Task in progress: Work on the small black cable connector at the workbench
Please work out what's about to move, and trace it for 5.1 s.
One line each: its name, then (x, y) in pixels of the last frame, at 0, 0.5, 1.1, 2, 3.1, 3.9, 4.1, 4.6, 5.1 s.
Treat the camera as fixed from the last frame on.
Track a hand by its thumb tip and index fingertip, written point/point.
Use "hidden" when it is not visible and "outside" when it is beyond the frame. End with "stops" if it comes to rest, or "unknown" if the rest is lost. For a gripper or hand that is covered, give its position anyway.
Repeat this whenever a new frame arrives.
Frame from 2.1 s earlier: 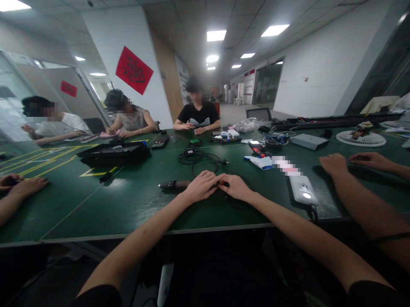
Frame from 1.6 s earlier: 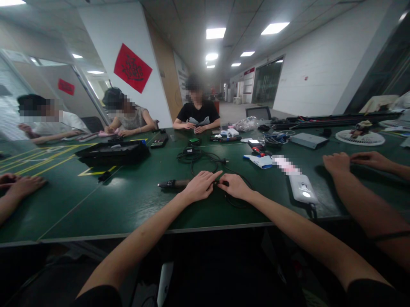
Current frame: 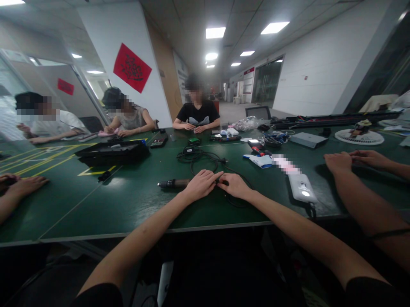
black corded electric screwdriver: (187, 182) (187, 182) (187, 182) (157, 183) (103, 196) (182, 182) stops
left hand: (214, 184)/(223, 172) (213, 185)/(224, 174) (214, 183)/(222, 172) (185, 176)/(191, 169) (165, 178)/(163, 181) (240, 195)/(241, 192) (231, 194)/(230, 191) (216, 188)/(213, 187) (212, 183)/(212, 184)
right hand: (218, 184)/(220, 185) (219, 184)/(220, 184) (218, 185)/(220, 185) (225, 176)/(224, 177) (224, 179)/(222, 179) (232, 171)/(227, 173) (228, 173)/(224, 175) (221, 188)/(220, 190) (220, 183)/(219, 189)

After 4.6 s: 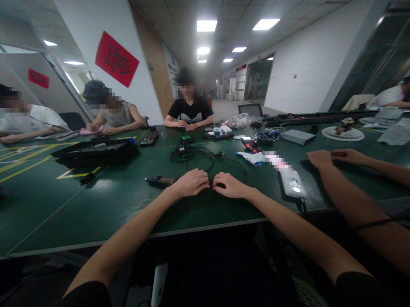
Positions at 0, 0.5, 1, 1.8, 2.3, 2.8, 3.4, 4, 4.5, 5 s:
left hand: (210, 187)/(207, 186) (206, 182)/(206, 183) (197, 185)/(200, 177) (209, 186)/(207, 184) (205, 186)/(208, 180) (207, 185)/(209, 181) stops

